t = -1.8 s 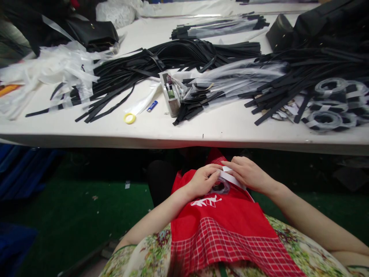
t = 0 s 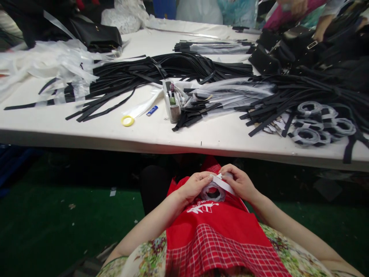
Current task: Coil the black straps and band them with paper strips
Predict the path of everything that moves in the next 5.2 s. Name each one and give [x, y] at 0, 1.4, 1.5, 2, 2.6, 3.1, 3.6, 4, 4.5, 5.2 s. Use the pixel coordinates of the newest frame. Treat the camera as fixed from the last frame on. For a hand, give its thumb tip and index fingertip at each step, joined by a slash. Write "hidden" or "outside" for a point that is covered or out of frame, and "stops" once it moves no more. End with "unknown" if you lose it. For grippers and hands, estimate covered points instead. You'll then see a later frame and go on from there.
black strap in clear sleeve: [212, 193] [215, 191] [214, 192] [219, 192] [229, 189] [218, 188] [221, 187] [220, 189] [215, 189] [214, 191]
white paper strip: [223, 184] [226, 138] [223, 145] [265, 177] [244, 189] [222, 181] [223, 179] [216, 179] [214, 178] [211, 181]
left hand: [215, 178]/[219, 179] [217, 179]/[218, 179] [216, 180]/[217, 179] [218, 181]/[219, 183] [232, 175]/[231, 183] [225, 177]/[226, 183] [223, 176]/[224, 183] [221, 181]/[221, 185] [213, 176]/[214, 185] [216, 181]/[211, 179]
right hand: [223, 176]/[222, 176] [225, 145]/[225, 147] [224, 149]/[223, 149] [264, 171]/[261, 174] [256, 193]/[253, 197] [224, 188]/[225, 194] [227, 185]/[228, 188] [220, 174]/[220, 178] [213, 171]/[213, 176] [215, 178]/[211, 180]

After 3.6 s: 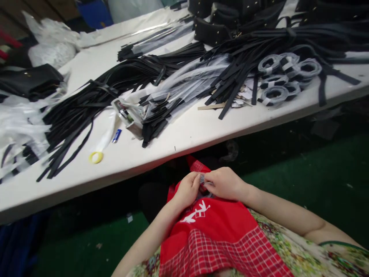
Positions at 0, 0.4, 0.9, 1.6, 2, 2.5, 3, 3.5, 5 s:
black strap in clear sleeve: [202, 187] [200, 191] [195, 193] [197, 194] [184, 192] [168, 193] [168, 197] [139, 189] [137, 180]
white paper strip: [202, 178] [194, 182] [191, 182] [191, 185] [184, 181] [166, 187] [165, 191] [137, 185] [146, 190]
left hand: [201, 176]/[206, 180] [199, 183]/[202, 185] [189, 182]/[194, 189] [194, 185]/[192, 182] [181, 184]/[186, 181] [164, 189]/[170, 181] [161, 195]/[167, 184] [141, 184]/[144, 174] [147, 184]/[140, 177]
right hand: [206, 184]/[210, 185] [195, 177]/[198, 179] [188, 176]/[192, 180] [193, 182]/[192, 184] [198, 188]/[181, 180] [129, 120]/[131, 123] [124, 133]/[128, 136] [133, 191]/[147, 190] [149, 189]/[138, 182]

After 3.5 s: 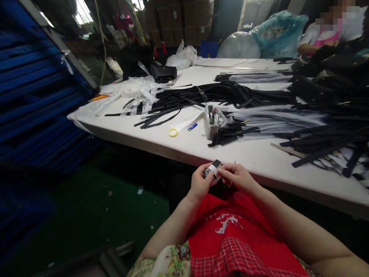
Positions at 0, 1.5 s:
black strap in clear sleeve: [212, 172] [229, 166]
white paper strip: [213, 169] [232, 177]
left hand: [215, 171]/[214, 164] [228, 173]/[234, 165]
right hand: [219, 171]/[220, 178] [240, 178]/[230, 168]

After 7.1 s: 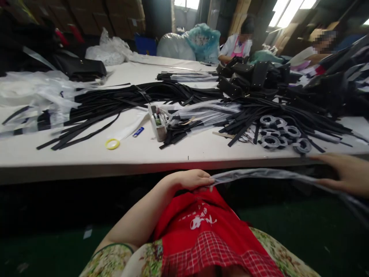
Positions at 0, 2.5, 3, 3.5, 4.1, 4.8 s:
black strap in clear sleeve: [268, 173] hidden [209, 158] [214, 167] [211, 163] [205, 159]

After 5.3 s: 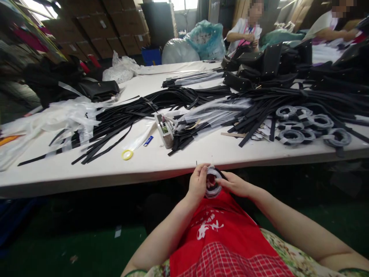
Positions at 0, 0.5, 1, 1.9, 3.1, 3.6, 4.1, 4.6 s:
black strap in clear sleeve: [212, 182] [216, 212] [215, 207] [215, 209] [217, 215] [209, 203] [193, 191] [177, 201]
tan and white paper strip: [232, 135] [232, 135] [225, 133] [214, 195] [215, 199] [213, 202] [193, 187] [175, 201]
left hand: [207, 168]/[210, 168] [215, 191]/[217, 200] [214, 189]/[216, 197] [216, 189]/[219, 199] [214, 203]/[213, 205] [221, 209]/[215, 204] [198, 189]/[198, 183] [182, 202]/[180, 195]
right hand: [215, 181]/[213, 183] [224, 165]/[223, 166] [231, 136]/[230, 138] [218, 203]/[222, 202] [216, 194]/[215, 201] [219, 200]/[211, 203] [201, 178]/[191, 172] [161, 132]/[163, 135]

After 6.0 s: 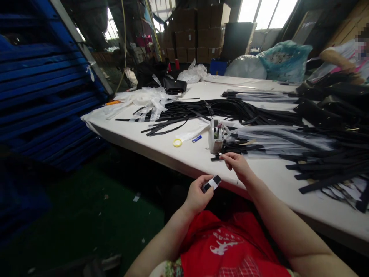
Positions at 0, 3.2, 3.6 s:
black strap in clear sleeve: [212, 184] outside outside
black strap in clear sleeve: hidden [276, 135] [278, 127]
right hand: [221, 157]/[220, 160] [304, 149]/[305, 146] [308, 146]/[304, 148]

